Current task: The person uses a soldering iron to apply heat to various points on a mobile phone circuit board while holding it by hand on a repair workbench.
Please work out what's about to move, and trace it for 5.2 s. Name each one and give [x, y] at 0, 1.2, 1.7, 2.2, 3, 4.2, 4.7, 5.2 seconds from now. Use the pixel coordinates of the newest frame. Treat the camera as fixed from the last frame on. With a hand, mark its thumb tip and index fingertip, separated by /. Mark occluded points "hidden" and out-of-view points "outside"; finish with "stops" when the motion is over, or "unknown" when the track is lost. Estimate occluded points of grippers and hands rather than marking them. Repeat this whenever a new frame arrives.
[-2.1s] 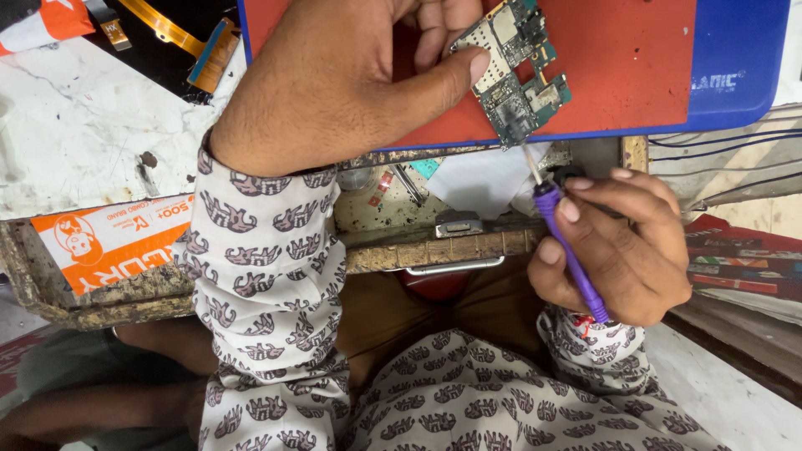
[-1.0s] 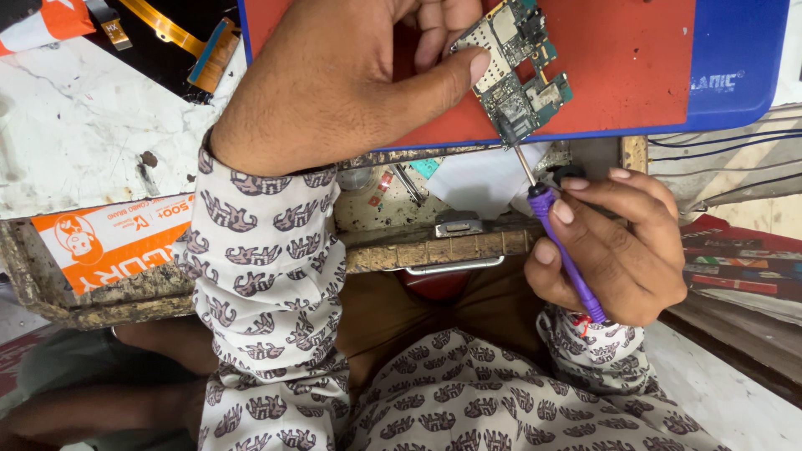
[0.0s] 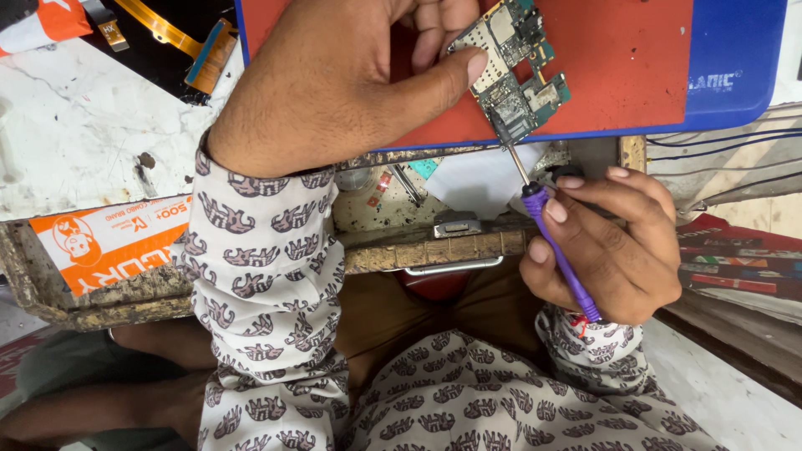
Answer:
purple soldering iron: [549, 233] [555, 241] [551, 239] [555, 238] [573, 234] [559, 209] [557, 217] [552, 208]
left hand: [472, 68]/[438, 59] [476, 67]/[438, 64] [466, 63]/outside [464, 63]/outside [471, 68]/outside unknown
right hand: [544, 226]/[553, 210] [548, 229]/[557, 213] [544, 230]/[552, 213] [552, 225]/[557, 207] [567, 234]/[578, 208] [534, 216]/[548, 210] [534, 220]/[548, 219] [533, 212]/[545, 211]

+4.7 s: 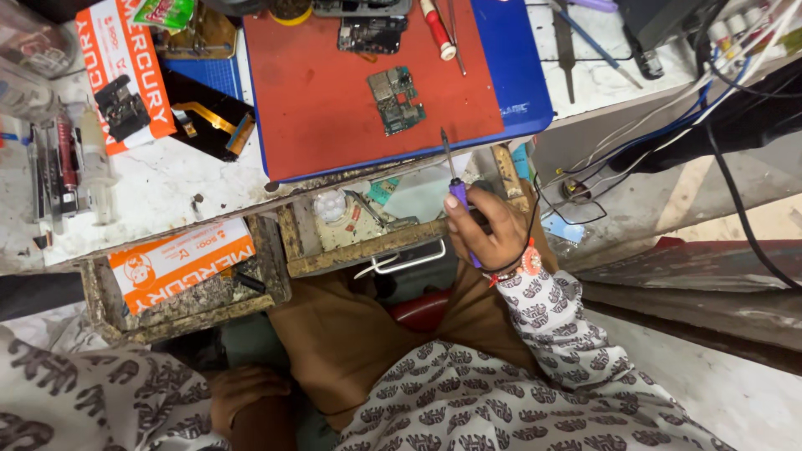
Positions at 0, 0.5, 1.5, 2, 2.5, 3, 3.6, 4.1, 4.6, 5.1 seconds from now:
green phone circuit board: [396, 100] [396, 100] [389, 107] [387, 133] [385, 142] [373, 145] stops
purple soldering iron: [461, 203] [458, 198] [484, 181] [472, 180] [468, 187] [440, 212] [437, 218] stops
right hand: [454, 214]/[448, 200] [453, 208]/[445, 195] [474, 184]/[476, 160] [467, 181]/[469, 159] [458, 188]/[465, 167] [435, 208]/[437, 199] [433, 209]/[433, 204] [434, 209]/[434, 202] [433, 211]/[432, 204] [435, 211]/[435, 209]

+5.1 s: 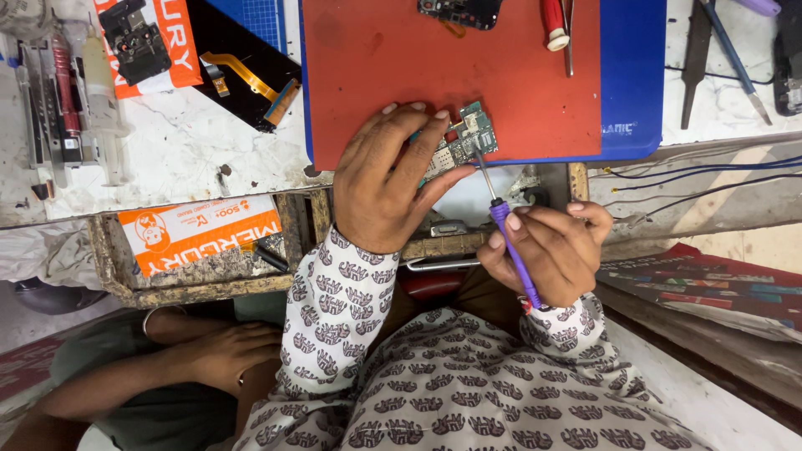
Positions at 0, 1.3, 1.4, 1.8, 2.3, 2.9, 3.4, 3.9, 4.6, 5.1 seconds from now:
purple soldering iron: [508, 233] [509, 229] [511, 229] [510, 229] [509, 229] [542, 226] [615, 185] [600, 153] [602, 144] [604, 141]
right hand: [505, 223]/[507, 222] [507, 218]/[510, 216] [507, 218]/[511, 215] [508, 219]/[509, 216] [506, 219]/[509, 216] [533, 218]/[539, 207] [596, 183]/[600, 170] [588, 160]/[580, 137] [586, 151]/[578, 128] [586, 150]/[581, 127]

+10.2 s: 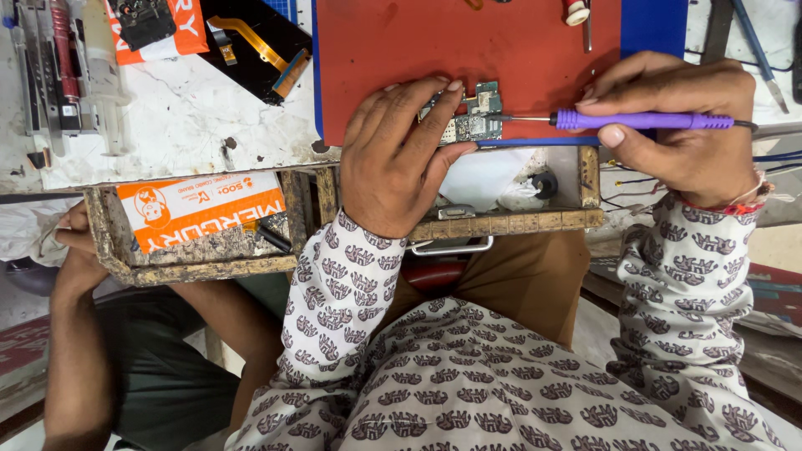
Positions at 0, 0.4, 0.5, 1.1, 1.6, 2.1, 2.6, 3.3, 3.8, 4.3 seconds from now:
green phone circuit board: [461, 115] hidden hidden hidden [467, 120] [464, 139] [461, 117] stops
purple soldering iron: [612, 120] [605, 125] [606, 125] [611, 127] [611, 133] [598, 146] [603, 122] [594, 134] stops
right hand: [596, 127]/[591, 104] [590, 132]/[586, 108] [590, 134]/[586, 109] [593, 136]/[587, 115] [588, 149]/[581, 122] [591, 165]/[577, 138] [588, 140]/[578, 113] [580, 147]/[572, 118] stops

